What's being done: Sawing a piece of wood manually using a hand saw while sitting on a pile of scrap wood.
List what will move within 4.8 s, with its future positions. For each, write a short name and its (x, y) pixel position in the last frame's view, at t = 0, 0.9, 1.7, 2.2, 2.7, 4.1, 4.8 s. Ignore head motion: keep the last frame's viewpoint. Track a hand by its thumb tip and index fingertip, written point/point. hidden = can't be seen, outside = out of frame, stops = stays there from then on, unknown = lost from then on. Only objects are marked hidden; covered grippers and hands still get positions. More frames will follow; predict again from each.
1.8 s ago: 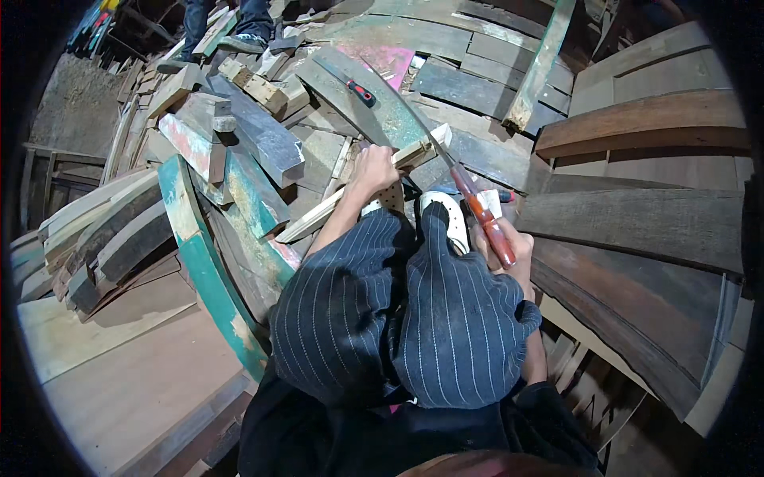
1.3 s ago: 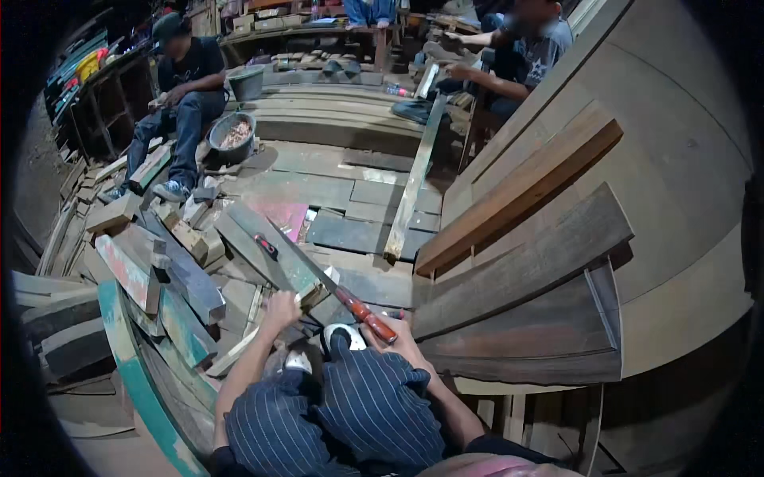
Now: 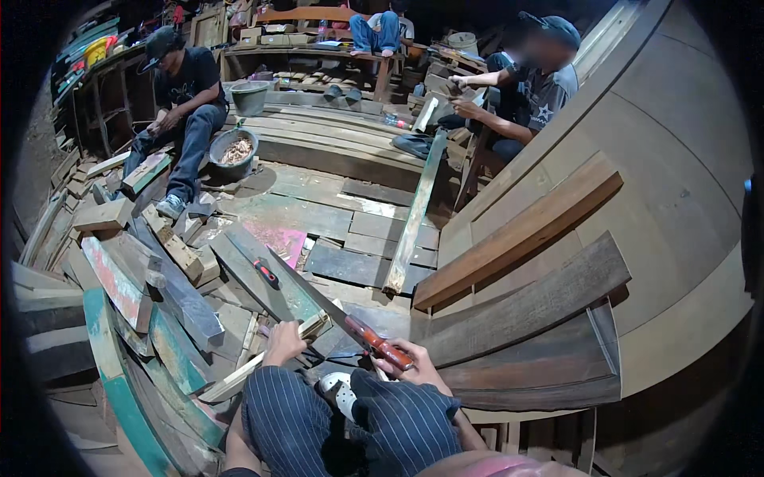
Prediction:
long pale wood strip: (265, 358) (262, 365) (304, 337) stops
right hand: (377, 360)/(381, 346) (387, 356)/(394, 357) (390, 363)/(392, 362) stops

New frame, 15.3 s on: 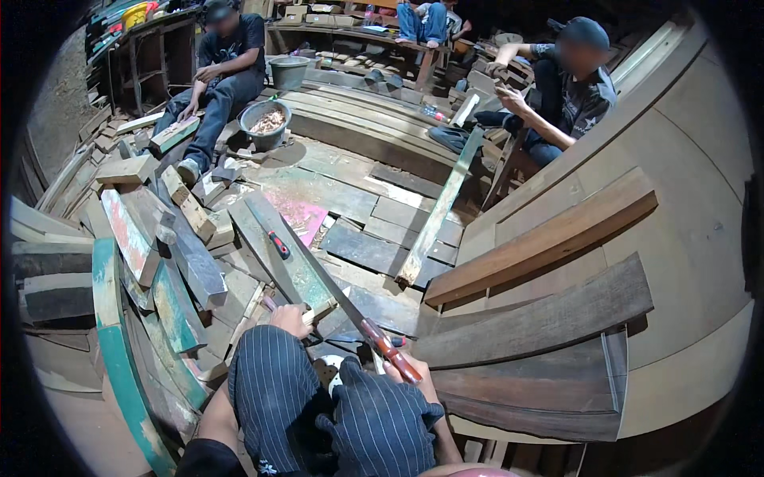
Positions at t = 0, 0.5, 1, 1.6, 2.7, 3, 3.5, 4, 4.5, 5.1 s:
hand saw with red-brown handle: (355, 315) (354, 314) (354, 313) (352, 310) (376, 341) (382, 348) (396, 340) (393, 327) (383, 331) (369, 338)
long pale wood strip: (309, 316) (308, 315) (309, 316) (261, 344) (255, 338) (257, 339) (266, 336) (266, 339) (263, 327) (260, 341)
left hand: (309, 321)/(303, 310) (310, 322)/(302, 310) (307, 323)/(302, 313) (308, 319)/(305, 310) (309, 313)/(304, 305) (313, 315)/(309, 307) (314, 315)/(312, 307) (316, 316)/(309, 309) (305, 309)/(307, 288) (298, 321)/(298, 309)
right hand: (385, 361)/(387, 360) (384, 361)/(388, 359) (386, 364)/(386, 355) (383, 361)/(389, 357) (437, 406)/(436, 386) (436, 414)/(439, 396) (467, 397)/(468, 384) (446, 382)/(460, 365) (422, 388)/(430, 381) (420, 421)/(412, 393)

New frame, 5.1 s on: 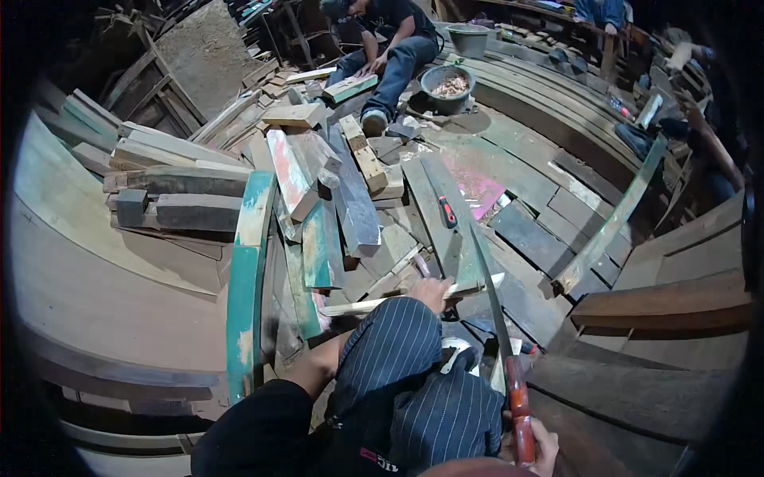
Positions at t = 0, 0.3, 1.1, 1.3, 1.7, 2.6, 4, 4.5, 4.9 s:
long pale wood strip: (400, 298) (404, 296) (395, 287) (396, 285) (405, 282) (390, 290) (405, 286) (452, 278) (454, 277)
left hand: (445, 291)/(450, 281) (447, 292)/(451, 283) (447, 288)/(448, 271) (449, 288)/(448, 272) (452, 287)/(452, 267) (453, 286)/(450, 263) (463, 287)/(462, 264) (453, 290)/(449, 268) (454, 290)/(451, 268)
right hand: (497, 444)/(511, 414) (517, 437)/(526, 416) (522, 405)/(523, 407) (520, 409)/(522, 410) (502, 416)/(514, 414) (518, 411)/(527, 405) (519, 415)/(526, 416) (505, 414)/(516, 410) (507, 412)/(518, 409)

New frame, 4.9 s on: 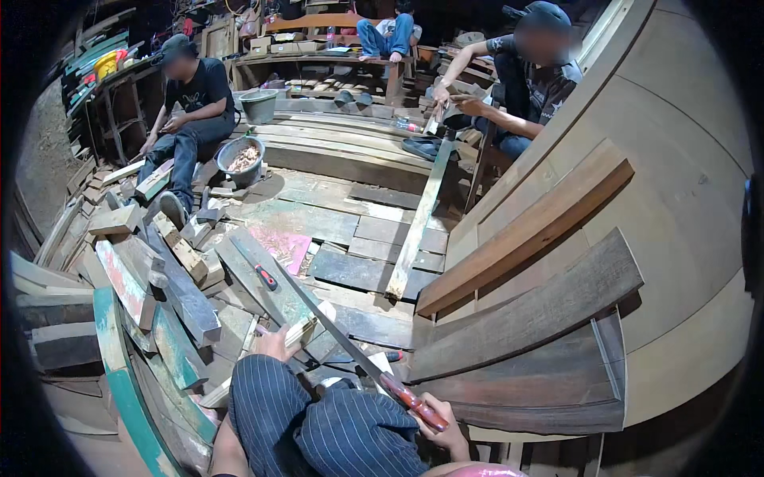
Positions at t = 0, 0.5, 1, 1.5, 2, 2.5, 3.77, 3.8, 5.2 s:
hand saw with red-brown handle: (365, 363) (365, 365) (366, 363) (366, 363) (367, 364) (369, 364) (348, 348) (346, 347) (356, 366)
long pale wood strip: (294, 334) (293, 336) (291, 337) (293, 336) (294, 337) (256, 366) (262, 355) (260, 355) (260, 363)
right hand: (408, 412)/(414, 405) (408, 413)/(414, 407) (410, 411)/(416, 404) (411, 411)/(417, 404) (411, 413)/(418, 405) (418, 419)/(423, 403) (390, 407)/(399, 399) (388, 403)/(397, 395) (395, 418)/(405, 412)

